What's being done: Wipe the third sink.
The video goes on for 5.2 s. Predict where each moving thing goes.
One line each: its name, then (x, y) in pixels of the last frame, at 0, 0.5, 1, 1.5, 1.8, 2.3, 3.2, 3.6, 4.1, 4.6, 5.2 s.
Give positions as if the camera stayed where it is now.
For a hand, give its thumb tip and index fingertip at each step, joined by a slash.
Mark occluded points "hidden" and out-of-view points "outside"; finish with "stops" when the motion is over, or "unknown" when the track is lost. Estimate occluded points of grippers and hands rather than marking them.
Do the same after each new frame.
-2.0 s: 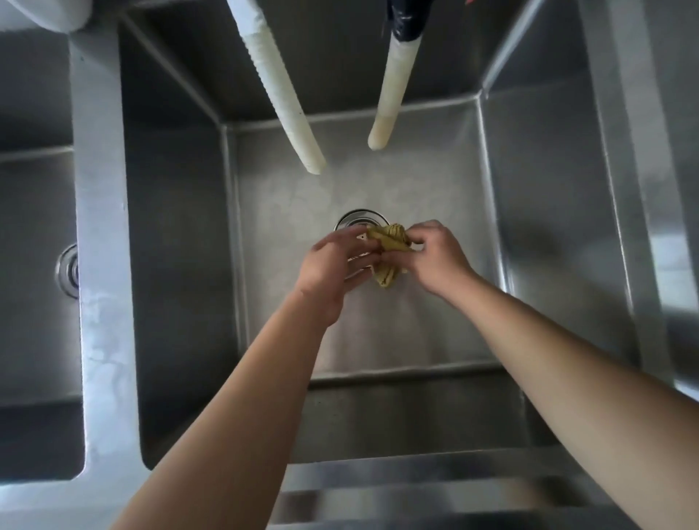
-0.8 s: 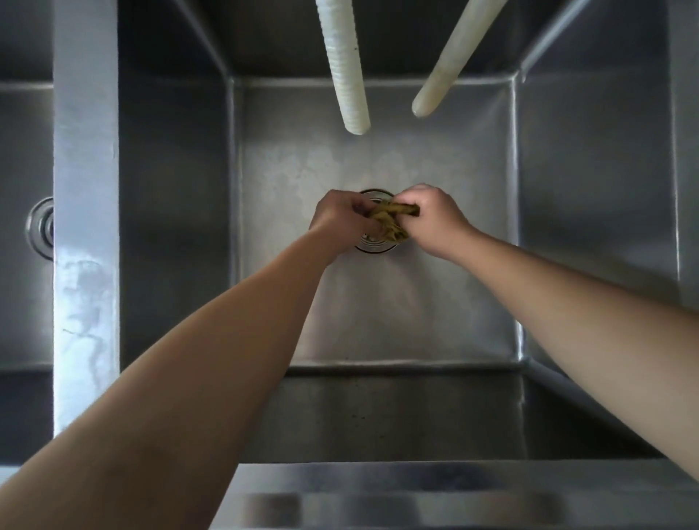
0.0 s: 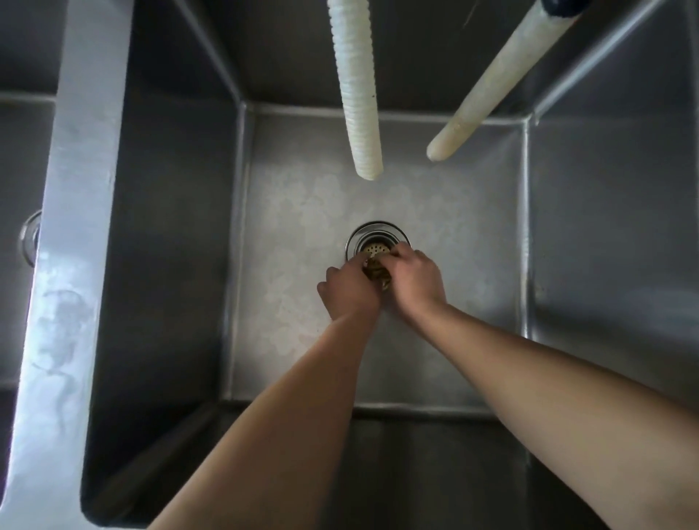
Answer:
yellow cleaning cloth: (378, 273) (381, 280) (383, 271) (401, 264) (392, 308) (384, 351) (347, 391) (395, 395) (460, 341) (497, 331) (369, 335)
left hand: (369, 275)/(372, 257) (371, 281)/(378, 269) (369, 270)/(378, 268) (389, 270)/(381, 243) (376, 313)/(383, 275) (390, 356)/(394, 333) (336, 379)/(350, 365) (357, 408)/(397, 393) (436, 368)/(462, 339) (484, 356)/(503, 324) (330, 350)/(381, 348)
right hand: (386, 271)/(377, 257) (390, 281)/(379, 262) (392, 265)/(383, 261) (391, 282)/(410, 262) (400, 308)/(397, 285) (402, 336)/(391, 325) (442, 372)/(435, 346) (531, 491)/(530, 494) (535, 498)/(529, 502) (533, 496)/(541, 514) (541, 504)/outside

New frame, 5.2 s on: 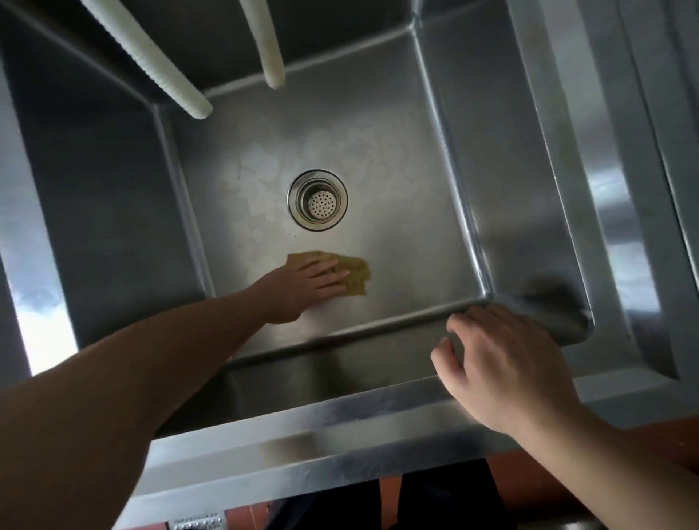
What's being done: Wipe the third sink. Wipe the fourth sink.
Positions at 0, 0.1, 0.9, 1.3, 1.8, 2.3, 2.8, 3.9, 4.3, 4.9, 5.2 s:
yellow cleaning cloth: (331, 273) (307, 290) (300, 235) (349, 249) (344, 189) (340, 279) (244, 315) (449, 253) (435, 320) (553, 309) outside
left hand: (300, 296)/(344, 282) (289, 325)/(322, 308) (323, 252)/(292, 212) (367, 265)/(340, 225) (365, 201)/(329, 169) (345, 307)/(348, 262) (270, 333)/(236, 290) (464, 292)/(462, 240) (438, 312)/(457, 304) (560, 324)/(580, 277) outside
right hand: (451, 341)/(470, 358) (449, 342)/(468, 355) (397, 317)/(409, 289) (419, 243)/(431, 229) (418, 251)/(426, 240) (417, 264)/(422, 248) (364, 345)/(373, 345) (542, 296)/(602, 210) (548, 294)/(600, 209) (618, 358)/(649, 248) outside

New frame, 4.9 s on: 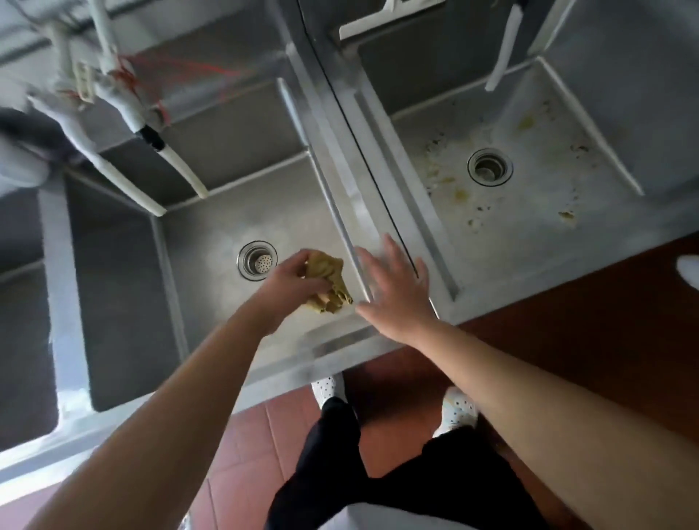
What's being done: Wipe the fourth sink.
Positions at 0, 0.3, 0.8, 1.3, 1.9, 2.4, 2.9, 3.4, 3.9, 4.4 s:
yellow cleaning cloth: (324, 282) (489, 270) (687, 208) (693, 125) (597, 92) (599, 123) (577, 149) (546, 158) (492, 91) (458, 109)
left hand: (332, 290)/(334, 264) (496, 281)/(476, 242) (693, 217)/outside (670, 148)/(663, 127) (609, 107)/(606, 100) (604, 139)/(614, 116) (474, 155)/(437, 120) (399, 126)/(366, 103) (398, 129)/(368, 100) (394, 131)/(365, 104)
right hand: (357, 301)/(358, 246) (523, 294)/(528, 248) outside outside (622, 102)/(606, 123) (598, 121)/(575, 141) (591, 130)/(567, 140) (546, 145)/(541, 138) (495, 95)/(493, 96) (433, 126)/(438, 105)

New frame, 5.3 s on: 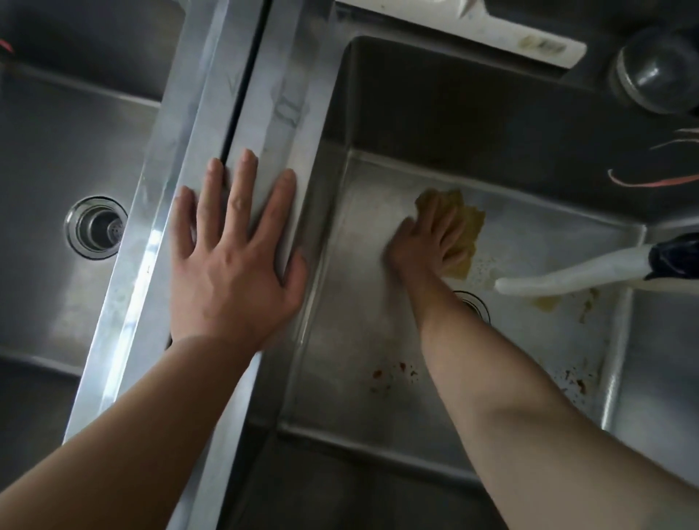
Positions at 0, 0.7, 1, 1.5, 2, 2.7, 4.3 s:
yellow cleaning cloth: (451, 232) (381, 274) (373, 241) (382, 175) (382, 175) (377, 199) (327, 388)
left hand: (298, 249)/(280, 171) (300, 248)/(279, 172) (298, 247)/(279, 172) (296, 246)/(277, 171) (296, 246)/(278, 171) (298, 248)/(279, 174) (367, 395)/(331, 377)
right hand: (407, 226)/(432, 205) (371, 317)/(380, 282) (353, 273)/(362, 242) (341, 187)/(357, 158) (343, 192)/(352, 153) (332, 226)/(344, 183) (458, 433)/(484, 357)

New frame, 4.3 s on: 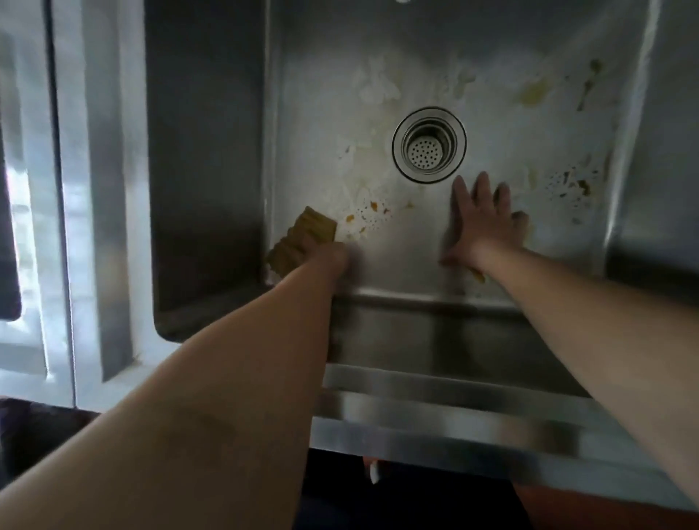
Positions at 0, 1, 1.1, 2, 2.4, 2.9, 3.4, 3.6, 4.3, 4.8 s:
yellow cleaning cloth: (303, 243) (345, 220) (323, 205) (327, 183) (341, 50) (337, 91) (445, 48) (448, 85) (479, 43) (509, 145)
left hand: (341, 241)/(309, 236) (361, 264)/(375, 227) (356, 236)/(349, 194) (369, 205)/(347, 165) (423, 32)/(370, 16) (395, 68)/(352, 53) (505, 67)/(484, 23) (486, 121)/(485, 76) (555, 41)/(521, 16) (545, 177)/(545, 135)
right hand: (441, 262)/(461, 177) (439, 264)/(461, 173) (438, 264)/(461, 171) (437, 263)/(465, 168) (435, 265)/(465, 170) (438, 266)/(466, 172) (434, 261)/(471, 171) (438, 258)/(471, 168) outside outside

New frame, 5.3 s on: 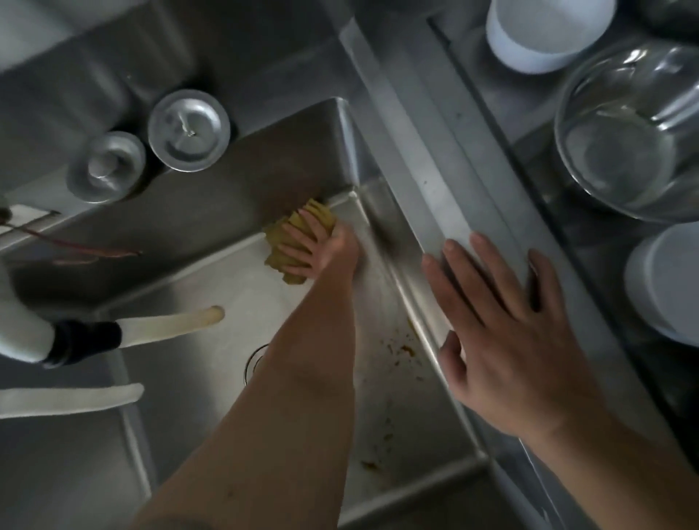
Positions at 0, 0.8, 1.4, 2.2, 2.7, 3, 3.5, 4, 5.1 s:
yellow cleaning cloth: (299, 240) (388, 324) (382, 441) (261, 490) (257, 474) (280, 416) (283, 487) (341, 502) (390, 447)
left hand: (343, 224)/(307, 213) (421, 358)/(417, 319) (397, 493)/(416, 453) outside (295, 460)/(252, 466) (314, 436)/(272, 404) (326, 520)/(277, 462) (377, 506)/(376, 516) (226, 443)/(202, 414)
right hand: (456, 327)/(441, 256) (455, 331)/(438, 257) outside outside outside outside outside outside (358, 447)/(406, 425)

